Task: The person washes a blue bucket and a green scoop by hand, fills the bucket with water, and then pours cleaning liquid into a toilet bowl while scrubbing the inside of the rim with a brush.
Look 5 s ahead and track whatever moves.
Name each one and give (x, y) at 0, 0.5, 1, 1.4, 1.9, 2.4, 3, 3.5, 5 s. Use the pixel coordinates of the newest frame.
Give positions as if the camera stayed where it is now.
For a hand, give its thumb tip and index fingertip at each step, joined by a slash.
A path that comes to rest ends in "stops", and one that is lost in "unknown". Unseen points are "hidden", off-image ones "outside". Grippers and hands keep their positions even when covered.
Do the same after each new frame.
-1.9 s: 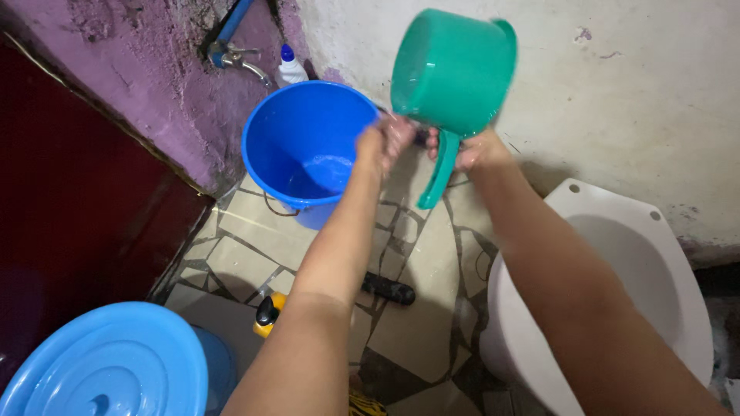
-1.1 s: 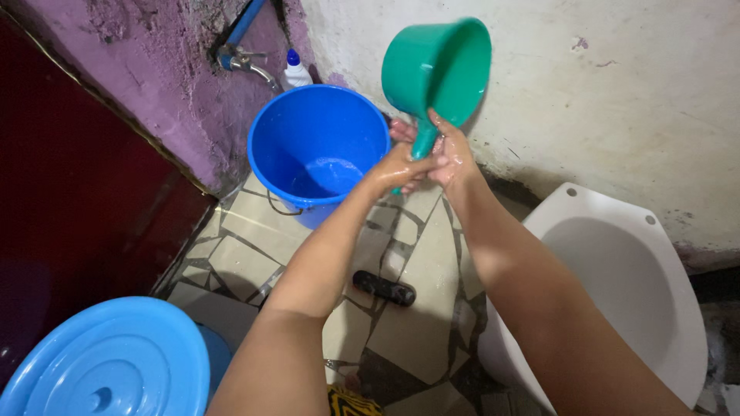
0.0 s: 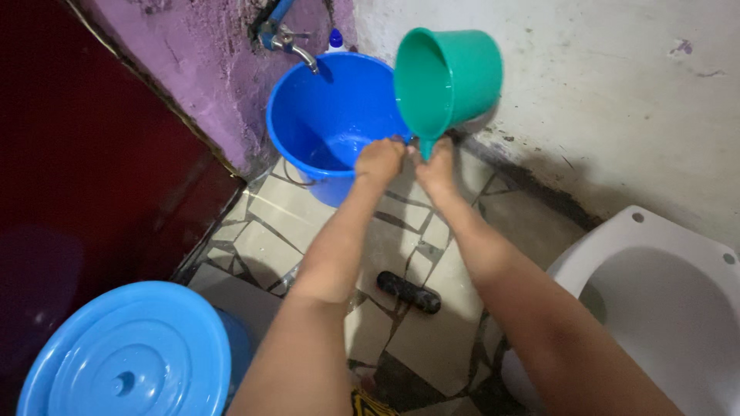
green plastic scoop: (446, 81) (408, 68) (406, 66) (408, 65) (407, 64) (378, 72) (333, 119) (329, 116) outside
left hand: (409, 151)/(397, 153) (338, 163)/(309, 166) (303, 41)/(296, 26) (298, 21)/(296, 23) (296, 24)/(296, 21) (282, 116)/(264, 89) (276, 111)/(262, 93) (277, 111)/(262, 93) (304, 15)/(295, 23)
right hand: (410, 148)/(428, 138) (400, 140)/(412, 120) (403, 143)/(414, 116) (405, 143)/(412, 134) (407, 144)/(418, 105) (402, 137)/(418, 105) (346, 127)/(352, 130) (333, 123)/(338, 128) outside

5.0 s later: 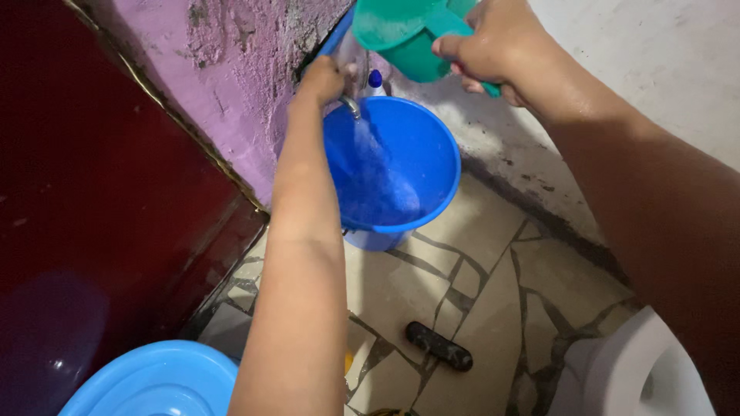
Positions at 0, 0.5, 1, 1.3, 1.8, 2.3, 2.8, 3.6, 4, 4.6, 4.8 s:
green plastic scoop: (407, 32) (405, 54) (432, 85) (444, 134) (419, 139) (457, 146) (495, 164) (428, 186) (418, 241) (405, 274) (409, 250)
open dark blue bucket: (387, 169) (387, 169) (387, 169) (387, 169) (387, 169) (387, 169) (387, 169) (388, 212) (419, 258) (435, 271) (430, 265)
metal faucet handle: (336, 88) (336, 88) (336, 88) (336, 88) (336, 88) (337, 85) (344, 89) (335, 109) hidden hidden hidden
left hand: (353, 71)/(342, 77) (348, 78)/(347, 63) (351, 136)/(325, 103) (341, 170)/(335, 149) (357, 123)/(376, 133) (358, 96)/(348, 63) (364, 96)/(354, 82) (409, 269)/(409, 268) (447, 328)/(449, 320) (449, 338)/(449, 328) (419, 320)/(422, 318)
right hand: (435, 50)/(459, 57) (433, 86)/(453, 107) (449, 159)/(470, 151) (471, 193)/(488, 186) (470, 199)/(464, 216) (464, 212)/(469, 221) (496, 226)/(508, 241) (485, 227)/(481, 219) (463, 262)/(461, 254) (427, 286)/(439, 295) (441, 287)/(463, 283)

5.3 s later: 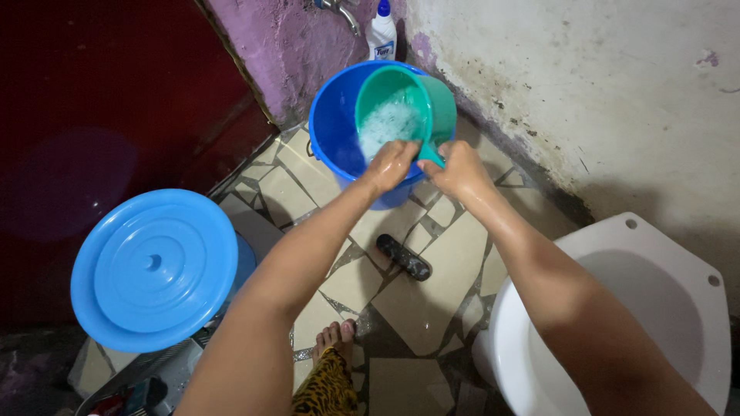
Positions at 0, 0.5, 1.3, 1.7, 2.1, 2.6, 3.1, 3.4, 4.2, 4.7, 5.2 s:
green plastic scoop: (405, 113) (394, 119) (381, 62) (395, 73) (351, 94) (344, 77) (253, 110) (259, 135) (283, 152) (250, 112) (405, 84)
yellow pump bottle: (307, 243) (307, 243) (307, 243) (307, 243) (307, 243) (307, 243) (304, 243) (317, 240) (323, 267) (281, 227) (282, 210)
left hand: (414, 146)/(411, 150) (406, 156)/(406, 158) (387, 125)/(348, 106) (394, 155)/(375, 134) (339, 143)/(351, 158) (324, 158)/(338, 160) (320, 239)/(311, 219) (321, 251)/(312, 232) (315, 273)/(317, 246) (274, 214)/(264, 202) (286, 171)/(258, 158)
right hand: (421, 167)/(440, 170) (407, 160)/(422, 163) (391, 95)/(385, 100) (405, 102)/(400, 94) (418, 101)/(396, 119) (347, 123)/(349, 130) (271, 129)/(276, 131) (270, 157)/(276, 154) (306, 179)/(313, 168) (336, 159)/(330, 152) (444, 123)/(451, 101)

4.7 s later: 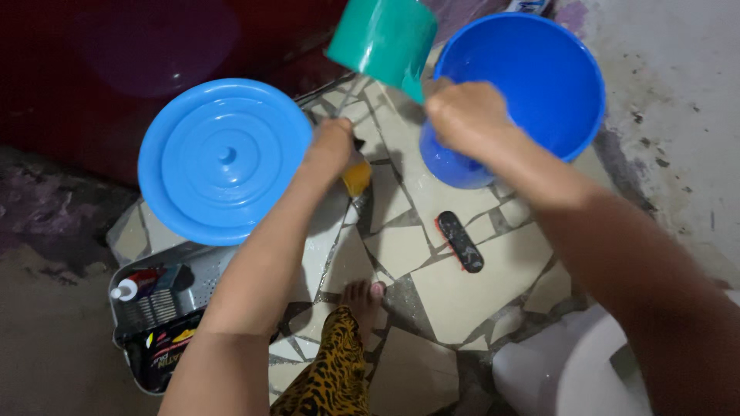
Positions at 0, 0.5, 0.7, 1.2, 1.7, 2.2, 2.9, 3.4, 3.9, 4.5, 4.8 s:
green plastic scoop: (384, 40) (555, 68) (514, 111) (514, 162) (504, 178) (610, 67) (633, 123) (555, 50) (474, 114) (494, 107) (494, 107)
open dark blue bucket: (515, 97) (515, 97) (515, 102) (555, 171) (555, 170) (500, 103) (476, 67) (492, 72) (511, 77) (503, 62) (525, 18)
yellow pump bottle: (356, 172) (365, 156) (352, 137) stops
left hand: (352, 157)/(347, 141) (381, 118)/(358, 94) (448, 105)/(419, 79) (476, 186)/(486, 134) (473, 172)/(487, 123) (430, 110)/(421, 84) (429, 98)/(403, 109) (485, 138)/(491, 122) (460, 137)/(473, 132) (474, 130)/(474, 123) (525, 69)/(540, 47)
right hand: (449, 124)/(445, 114) (582, 128)/(600, 107) (542, 161)/(557, 156) (546, 208)/(543, 191) (519, 195)/(516, 199) (626, 130)/(630, 132) (675, 122)/(671, 132) (586, 95)/(563, 119) (500, 118)/(491, 114) (516, 146)/(525, 116) (516, 101)/(540, 63)

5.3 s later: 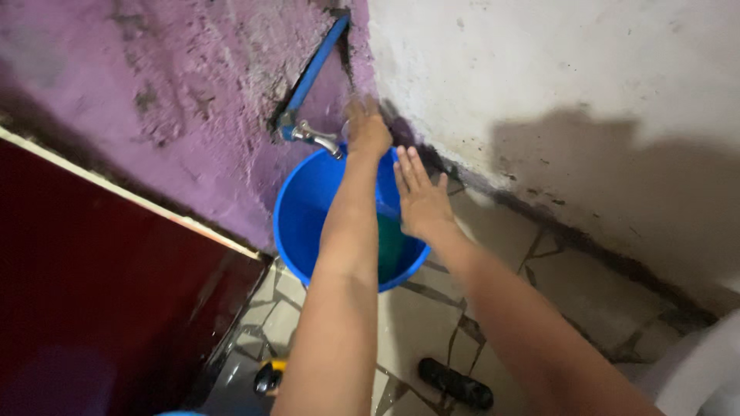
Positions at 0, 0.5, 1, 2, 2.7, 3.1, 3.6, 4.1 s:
white toilet cleaner bottle: (394, 158) (426, 155) (455, 152) (578, 349) outside outside outside hidden
small blue bottle cap: (395, 134) (429, 128) (461, 122) (632, 346) outside outside outside hidden
left hand: (383, 130)/(367, 95) (400, 121)/(398, 118) (456, 136)/(454, 114) (562, 327)/(557, 300) outside outside outside outside
right hand: (403, 221)/(397, 165) (410, 202)/(403, 180) (460, 209)/(461, 191) (694, 365)/(685, 310) outside/(514, 384) outside outside outside

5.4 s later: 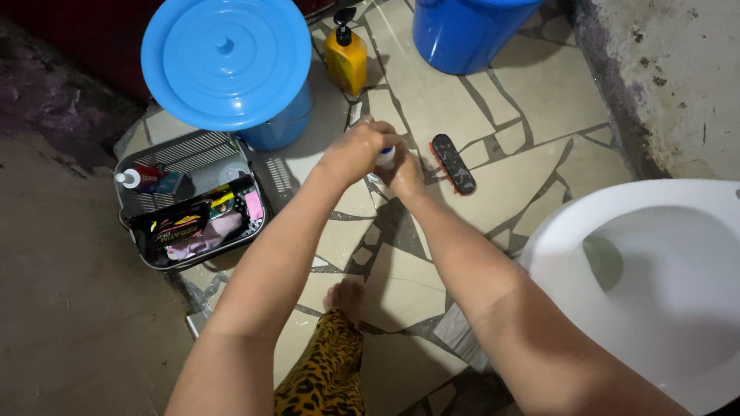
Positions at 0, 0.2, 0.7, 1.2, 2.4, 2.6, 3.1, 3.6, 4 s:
white toilet cleaner bottle: (383, 168) (382, 157) (390, 143) (391, 148) (608, 144) (607, 148) (589, 148) (600, 133) (606, 139)
small blue bottle cap: (386, 149) (378, 109) (358, 148) hidden (369, 167) stops
black scrub brush with red bristles: (453, 164) (453, 164) (453, 164) (449, 160) outside outside (735, 241) outside (691, 217)
left hand: (382, 156)/(400, 135) (381, 126)/(377, 105) (349, 158)/(353, 149) (399, 172)/(393, 125) (597, 157)/(625, 138) (607, 150)/(624, 141) (587, 159)/(605, 138) (584, 150)/(621, 123) (589, 156)/(633, 132)
right hand: (390, 147)/(383, 136) (380, 161)/(390, 135) (391, 165)/(401, 126) (451, 180)/(462, 161) (721, 253)/outside (710, 251)/outside (685, 258)/(721, 235) (710, 219)/(706, 229) (675, 223)/(690, 217)

